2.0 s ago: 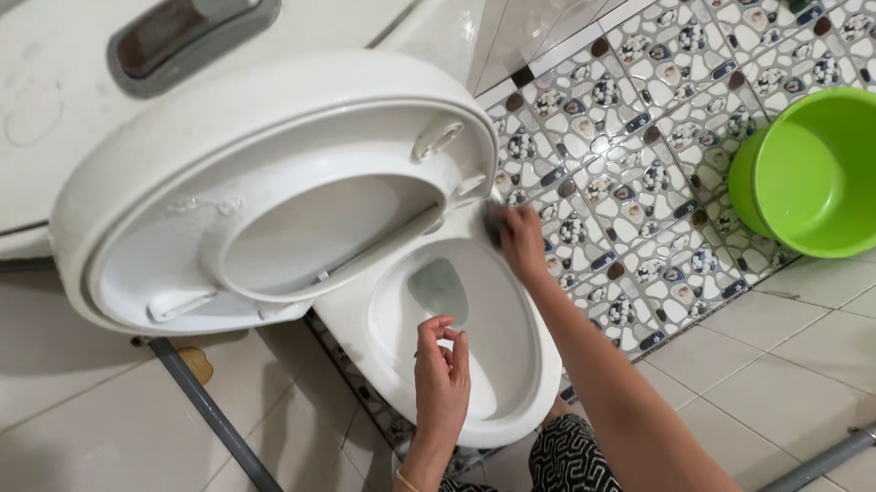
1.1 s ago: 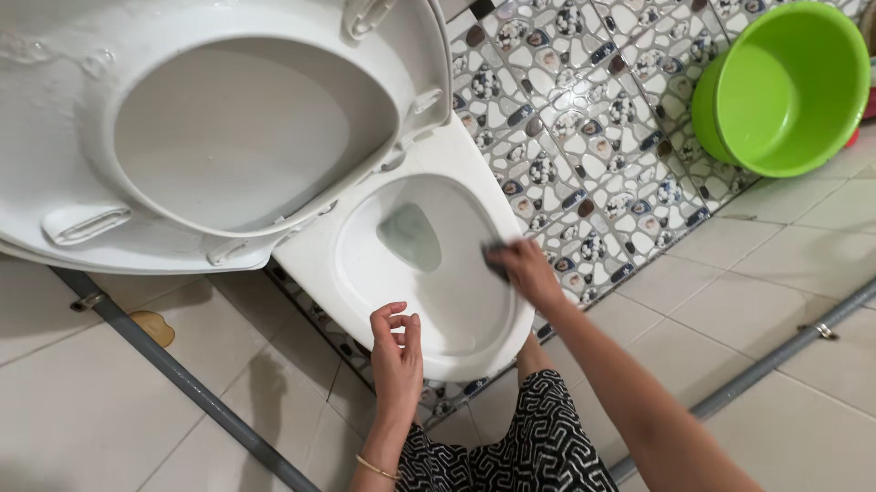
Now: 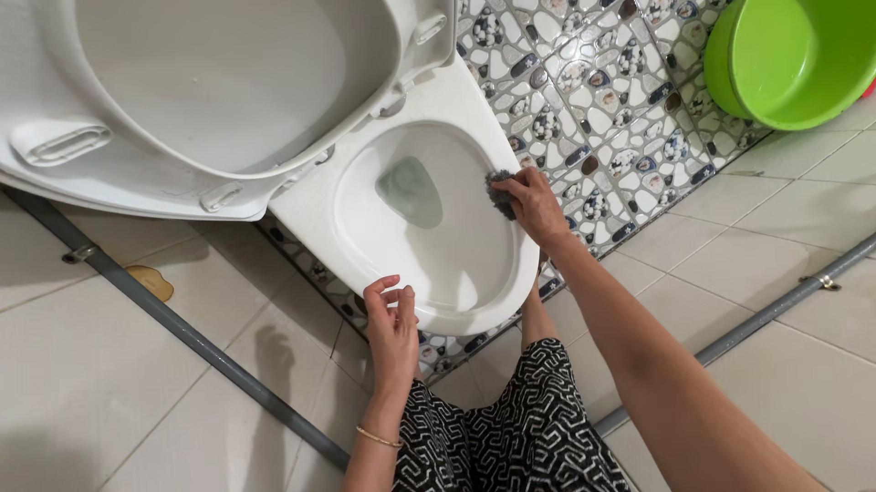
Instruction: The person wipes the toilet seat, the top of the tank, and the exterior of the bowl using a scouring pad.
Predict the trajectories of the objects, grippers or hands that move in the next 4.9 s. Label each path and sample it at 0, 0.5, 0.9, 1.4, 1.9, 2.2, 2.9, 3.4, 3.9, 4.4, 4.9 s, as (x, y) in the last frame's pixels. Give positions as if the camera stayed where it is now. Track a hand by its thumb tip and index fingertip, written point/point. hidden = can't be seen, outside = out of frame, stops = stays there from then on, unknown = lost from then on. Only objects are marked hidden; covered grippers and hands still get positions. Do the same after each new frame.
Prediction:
dark gray scouring pad: (501, 193) (395, 272) (512, 259) (495, 303) (386, 219) (526, 284) (507, 176) (378, 229) (510, 190) (508, 130) (550, 120)
left hand: (407, 289)/(398, 281) (355, 295)/(347, 288) (337, 303)/(330, 296) (325, 303)/(321, 295) (321, 318)/(318, 309) (323, 311)/(321, 303) (324, 303)/(322, 297) (338, 298)/(335, 291) (379, 276)/(372, 271) (302, 211)/(271, 199) outside
right hand: (518, 206)/(502, 193) (396, 277)/(397, 274) (509, 262)/(511, 241) (508, 307)/(504, 290) (401, 218)/(406, 220) (524, 278)/(515, 274) (507, 188)/(496, 178) (393, 228)/(394, 236) (518, 194)/(503, 186) (532, 148)/(517, 123) (558, 115)/(558, 96)

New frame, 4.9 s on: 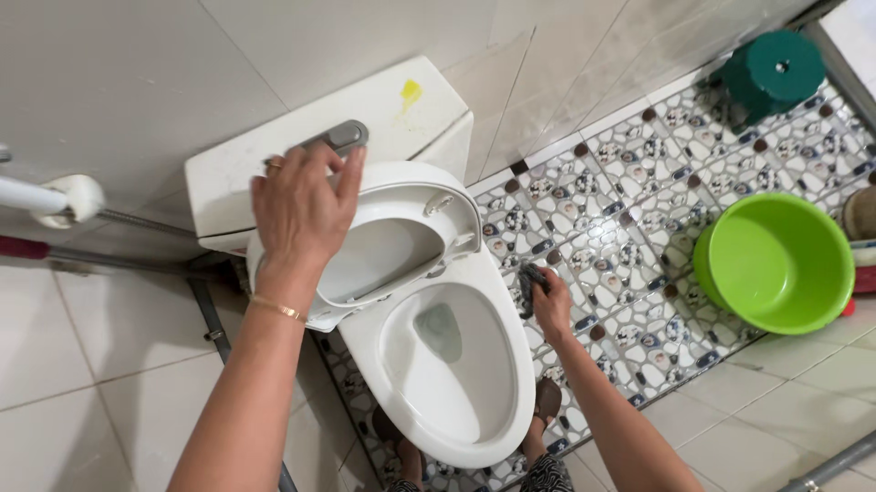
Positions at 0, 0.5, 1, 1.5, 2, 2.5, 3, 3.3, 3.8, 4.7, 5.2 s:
dark gray scouring pad: (531, 287) (508, 253) (508, 236) (505, 126) (394, 71) (427, 89) (381, 81) (396, 65) (379, 107) (428, 97) (622, 128)
white toilet lid and seat: (376, 239) (376, 229) (378, 234) (386, 228) (390, 227) (387, 230) (382, 233) (381, 233) (382, 233) (427, 303) (418, 311)
white bidet sprayer: (25, 194) (25, 194) (25, 194) (25, 194) (25, 194) (25, 194) (25, 194) (25, 194) (25, 194) (25, 194) outside
left hand: (353, 154)/(330, 169) (332, 153)/(325, 168) (355, 157)/(334, 172) (353, 154)/(338, 170) (352, 156)/(342, 170) (348, 155)/(336, 167) (348, 159)/(332, 165) (347, 159)/(332, 167) (339, 161)/(323, 160) (330, 266)/(318, 258) outside
right hand: (536, 284)/(536, 272) (513, 250)/(509, 238) (518, 230)/(512, 220) (509, 126)/(507, 110) (425, 89)/(408, 62) (442, 86)/(413, 69) (417, 94)/(383, 79) (422, 88)/(387, 74) (416, 114)/(381, 95) (450, 103)/(426, 83) (634, 134)/(636, 109)

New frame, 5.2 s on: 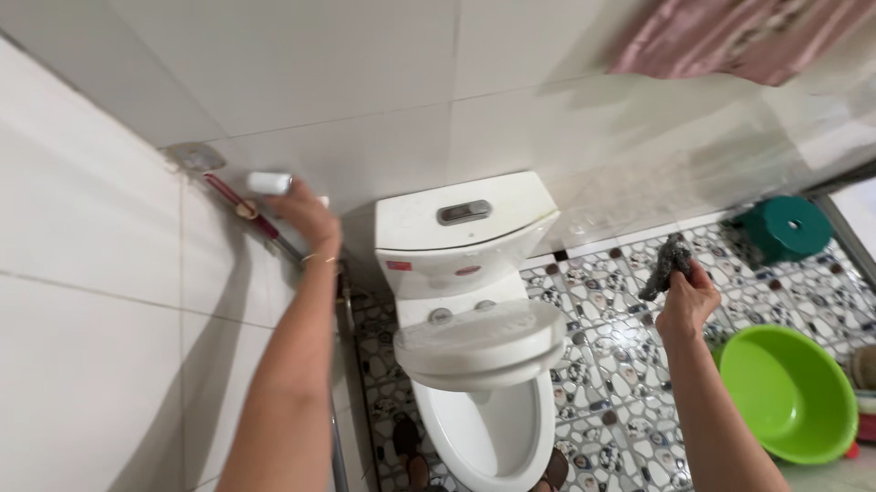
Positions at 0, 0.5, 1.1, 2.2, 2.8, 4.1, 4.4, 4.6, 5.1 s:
dark gray scouring pad: (668, 265) (717, 293) (727, 312) (692, 295) (714, 308) (704, 353) (717, 371) (724, 370) (706, 338)
white bidet sprayer: (276, 186) (444, 257) (490, 236) (500, 249) (310, 180) (321, 218) stops
left hand: (291, 176)/(280, 182) (433, 236)/(442, 272) (487, 217)/(490, 254) (483, 222)/(482, 268) (331, 175)/(326, 190) (522, 287)/(516, 282) (533, 281)/(527, 270) (537, 332)/(532, 318) (559, 340)/(554, 325)
right hand: (675, 271)/(679, 256) (727, 301)/(737, 286) (741, 318)/(750, 303) (705, 298)/(713, 284) (728, 313)/(737, 301) (717, 356)/(721, 344) (732, 373)/(736, 361) (741, 372)/(743, 361) (728, 349)/(723, 339)

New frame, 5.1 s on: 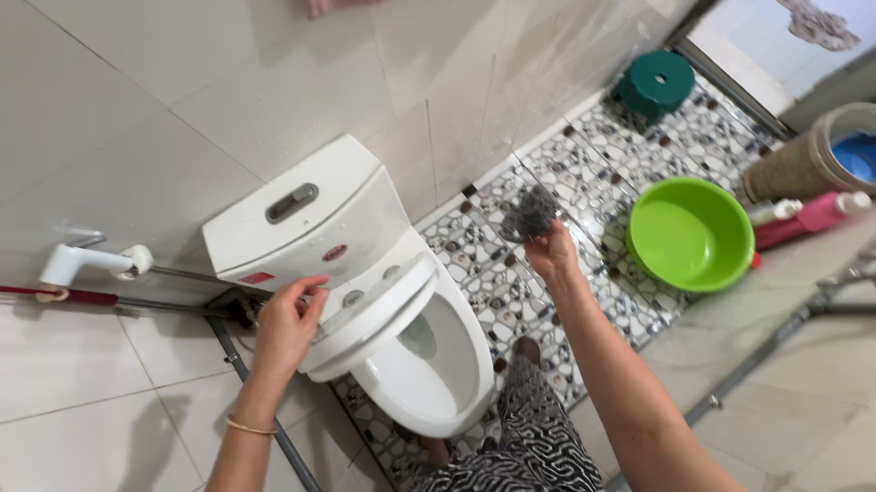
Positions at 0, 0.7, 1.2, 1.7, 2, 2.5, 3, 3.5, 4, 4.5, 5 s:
dark gray scouring pad: (531, 215) (527, 170) (523, 156) (509, 122) (473, 139) (398, 210) (372, 198) (375, 218) (422, 278) (442, 313) (456, 340)
left hand: (326, 292)/(324, 277) (422, 256)/(411, 245) (473, 274)/(459, 267) (545, 246)/(527, 245) (528, 249)/(511, 248) (476, 261)/(463, 260) (459, 271)/(447, 270) (471, 283)/(460, 286) (498, 310)/(490, 311) (513, 352)/(503, 363) (541, 368)/(530, 380)
right hand: (550, 216)/(543, 209) (546, 164)/(533, 161) (538, 142)/(524, 144) (518, 104)/(506, 110) (477, 121)/(466, 126) (401, 203)/(391, 193) (378, 201)/(371, 190) (386, 222)/(379, 212) (432, 284)/(427, 281) (444, 307)/(445, 313) (462, 342)/(464, 348)

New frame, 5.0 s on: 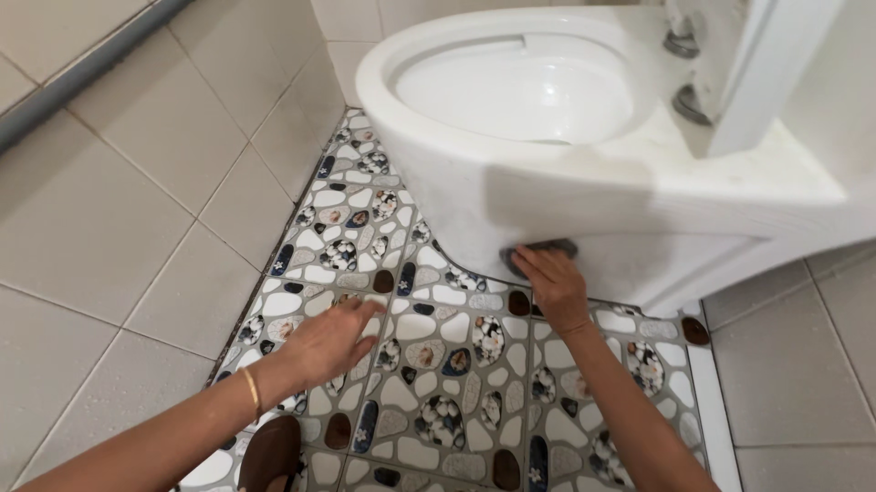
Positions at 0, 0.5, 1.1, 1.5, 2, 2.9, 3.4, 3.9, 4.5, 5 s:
dark gray scouring pad: (538, 253) (502, 248) (503, 213) (483, 174) (427, 142) (522, 221) (561, 204) (534, 247) (679, 269) (607, 264)
left hand: (373, 339)/(377, 309) (370, 326)/(374, 303) (367, 321)/(369, 302) (357, 327)/(358, 310) (335, 308)/(335, 294) (360, 321)/(362, 307) (406, 352)/(404, 336) (435, 345)/(428, 324) (459, 353)/(450, 330) (471, 351)/(462, 330)
right hand: (526, 266)/(515, 256) (494, 255)/(479, 241) (481, 238)/(470, 225) (457, 209)/(447, 188) (408, 178)/(399, 158) (492, 243)/(478, 227) (546, 235)/(531, 221) (529, 257)/(513, 246) (666, 271)/(694, 265) (619, 266)/(644, 253)

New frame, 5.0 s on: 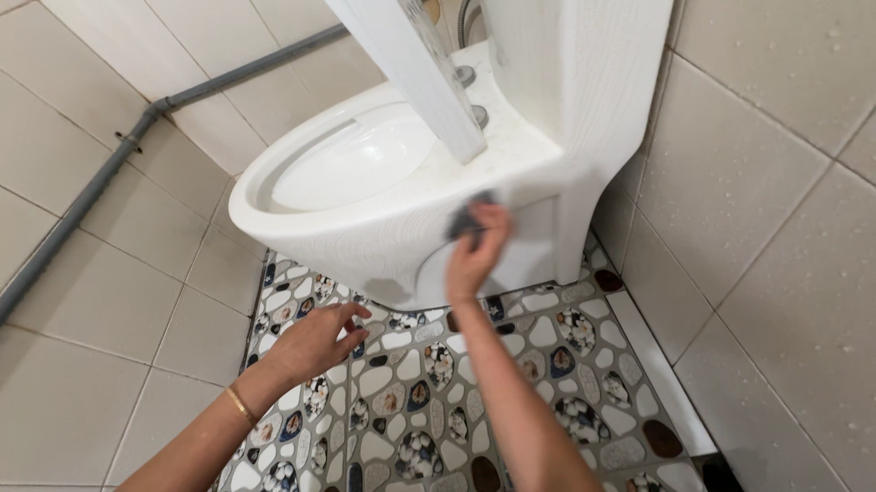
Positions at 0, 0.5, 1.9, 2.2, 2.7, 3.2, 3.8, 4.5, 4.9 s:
dark gray scouring pad: (471, 219) (448, 250) (530, 225) (474, 262) (511, 237) (472, 227) (526, 235) (480, 258) (478, 245)
left hand: (366, 332)/(364, 317) (364, 337)/(362, 320) (344, 331)/(343, 317) (337, 328)/(337, 311) (329, 324)/(327, 300) (361, 312)/(362, 264) (357, 336)/(330, 321) (386, 267)/(364, 240) (389, 306)/(381, 259)
right hand: (485, 217)/(496, 197) (467, 245)/(477, 237) (520, 232)/(532, 231) (467, 263)/(488, 257) (498, 244)/(507, 244) (478, 232)/(491, 229) (514, 242)/(529, 237) (519, 259)/(540, 254) (490, 249)/(515, 243)

